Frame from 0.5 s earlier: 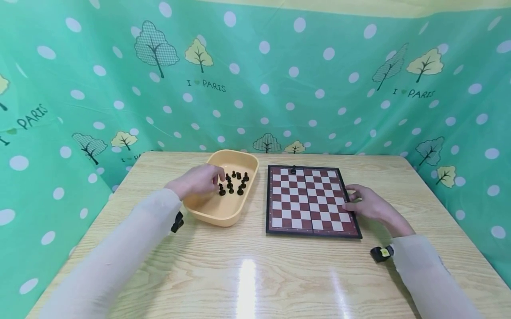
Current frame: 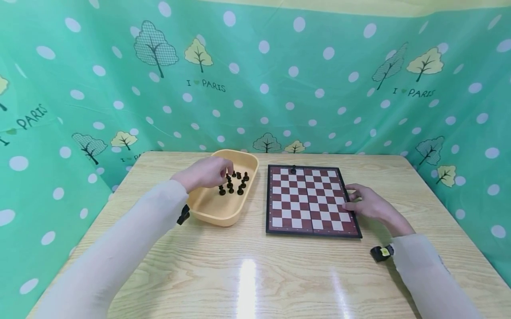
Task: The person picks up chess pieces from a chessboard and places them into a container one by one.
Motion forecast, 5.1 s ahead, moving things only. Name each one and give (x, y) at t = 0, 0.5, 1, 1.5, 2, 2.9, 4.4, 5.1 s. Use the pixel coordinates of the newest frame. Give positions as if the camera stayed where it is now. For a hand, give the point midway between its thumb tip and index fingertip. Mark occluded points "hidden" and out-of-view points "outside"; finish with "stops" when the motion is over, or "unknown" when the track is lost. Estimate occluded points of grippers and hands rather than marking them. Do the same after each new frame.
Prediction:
black chess piece: (293, 170) (293, 170) (293, 170) (293, 170) (293, 170) (293, 168) (292, 177) (283, 185)
left hand: (225, 178) (243, 172) (265, 173) (282, 172) (290, 168) (292, 170) (290, 179) (281, 188)

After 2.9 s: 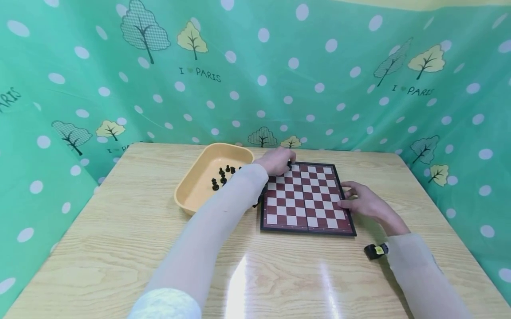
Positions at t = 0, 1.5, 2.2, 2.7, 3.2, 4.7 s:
black chess piece: (290, 165) (289, 174) (279, 182) (263, 183) (246, 181) hidden
left hand: (289, 166) (286, 176) (278, 185) (260, 185) (242, 184) unknown

